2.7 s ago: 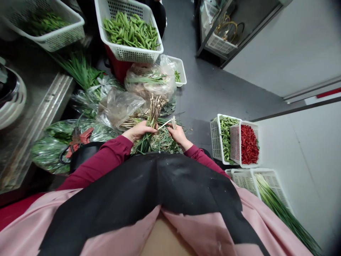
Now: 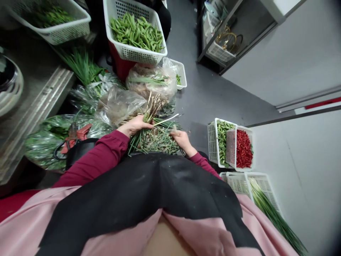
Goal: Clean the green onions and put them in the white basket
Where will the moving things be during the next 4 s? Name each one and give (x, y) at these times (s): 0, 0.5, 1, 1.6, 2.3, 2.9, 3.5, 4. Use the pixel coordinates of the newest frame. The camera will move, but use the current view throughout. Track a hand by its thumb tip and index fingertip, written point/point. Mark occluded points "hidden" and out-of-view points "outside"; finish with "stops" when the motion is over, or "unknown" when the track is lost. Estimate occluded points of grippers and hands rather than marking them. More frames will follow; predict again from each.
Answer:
bunch of unpeeled green onions: (147, 119) (148, 120) (149, 119) (150, 120) (153, 123) stops
bunch of peeled green onions: (175, 135) (192, 129) (192, 128) (180, 125) (166, 130) (171, 131) stops
left hand: (154, 127)/(153, 124) (155, 129)/(154, 126) (155, 130)/(154, 126) (156, 130)/(159, 125) (158, 133)/(164, 127) (161, 134)/(161, 129) (164, 132)/(163, 127) (161, 135)/(161, 131)
right hand: (169, 133)/(171, 136) (190, 117)/(189, 124) (187, 119)/(185, 125) (180, 114)/(178, 120) (156, 126)/(161, 128) (164, 126)/(168, 128) (163, 127)/(163, 126) (161, 131)/(163, 136)

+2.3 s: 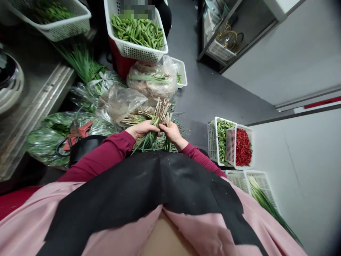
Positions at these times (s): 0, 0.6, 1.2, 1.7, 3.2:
bunch of unpeeled green onions: (156, 122) (156, 123) (158, 122) (157, 123) (148, 137)
bunch of peeled green onions: (168, 129) (173, 130) (174, 129) (172, 131) (172, 145)
left hand: (161, 131)/(166, 125) (163, 132)/(163, 127) (166, 130)/(165, 125) (163, 133)/(163, 129) (152, 148)/(152, 142)
right hand: (159, 125)/(163, 126) (166, 125)/(170, 126) (165, 125)/(165, 125) (164, 129)/(165, 134) (164, 144)/(165, 145)

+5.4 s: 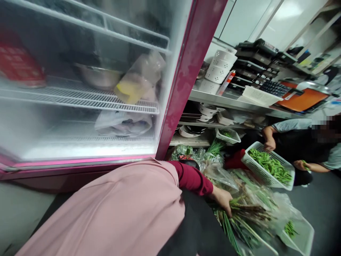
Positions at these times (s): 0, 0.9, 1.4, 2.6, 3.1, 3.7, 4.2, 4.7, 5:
bunch of unpeeled green onions: hidden (236, 205) hidden (233, 205) (231, 209) (232, 209) (226, 200) (228, 204) (228, 201)
bunch of peeled green onions: hidden hidden outside (253, 245) (241, 234) (242, 240) outside (251, 243) outside

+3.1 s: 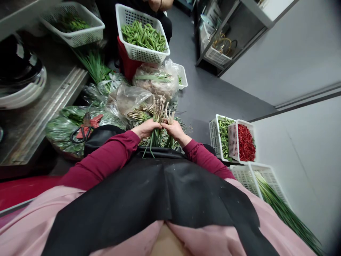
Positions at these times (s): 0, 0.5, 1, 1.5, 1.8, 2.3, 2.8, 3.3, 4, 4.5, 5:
bunch of unpeeled green onions: (157, 121) (157, 121) (149, 120) (153, 122) (151, 120) (150, 119) (154, 121) (153, 121) (149, 121) (140, 118) (152, 125)
bunch of peeled green onions: (170, 127) (173, 129) (203, 124) (177, 126) (188, 121) (173, 127) (172, 127) (176, 128) (196, 122) (188, 123) (176, 125)
left hand: (162, 128)/(167, 123) (166, 128)/(162, 129) (159, 130)/(155, 128) (162, 130)/(159, 129) (158, 126)/(163, 120) (159, 126)/(163, 122) (164, 128)/(161, 126) (162, 129)/(160, 128) (158, 130)/(154, 129) (152, 124)/(148, 124) (160, 132)/(159, 129)
right hand: (161, 122)/(162, 122) (165, 126)/(169, 130) (208, 110)/(211, 114) (167, 121)/(167, 123) (189, 107)/(185, 113) (164, 121)/(166, 123) (164, 121)/(167, 125) (167, 124)/(171, 126) (198, 109)/(201, 114) (186, 115)/(191, 117) unknown

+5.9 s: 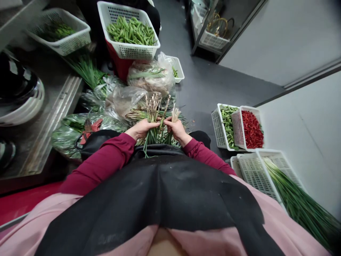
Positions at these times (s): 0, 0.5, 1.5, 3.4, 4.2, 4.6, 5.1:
bunch of unpeeled green onions: (152, 121) (149, 122) (147, 120) (144, 122) (149, 121) (150, 121) (142, 118)
left hand: (162, 125)/(163, 121) (160, 127)/(156, 128) (159, 124)/(160, 124) (154, 127)/(152, 126) (158, 126)/(160, 122) (159, 125)/(159, 122) (153, 117)/(151, 117)
right hand: (163, 121)/(166, 122) (177, 113)/(180, 116) (165, 115)/(166, 115) (162, 119)/(165, 120) (155, 120)/(160, 123) (158, 120)/(163, 122) (163, 121)/(164, 119)

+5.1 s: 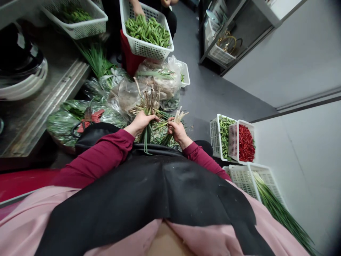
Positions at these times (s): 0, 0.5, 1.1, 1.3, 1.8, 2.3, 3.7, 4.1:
bunch of unpeeled green onions: (147, 116) (155, 120) (148, 118) (146, 118) (152, 118) (153, 119) (152, 120) (151, 121)
bunch of peeled green onions: (174, 127) (172, 126) (200, 120) (203, 121) (178, 125) (172, 126) (177, 126) (196, 122)
left hand: (158, 116)/(156, 116) (166, 124)/(163, 120) (158, 124)/(155, 121) (156, 122)/(153, 120) (162, 124)/(159, 122) (163, 127)/(162, 123) (161, 128)/(160, 122) (160, 130)/(158, 126)
right hand: (167, 122)/(168, 120) (163, 120)/(164, 121) (199, 106)/(201, 108) (196, 113)/(196, 113) (171, 118)/(172, 120) (162, 122)/(165, 126) (169, 123)/(173, 123) (195, 111)/(198, 113)

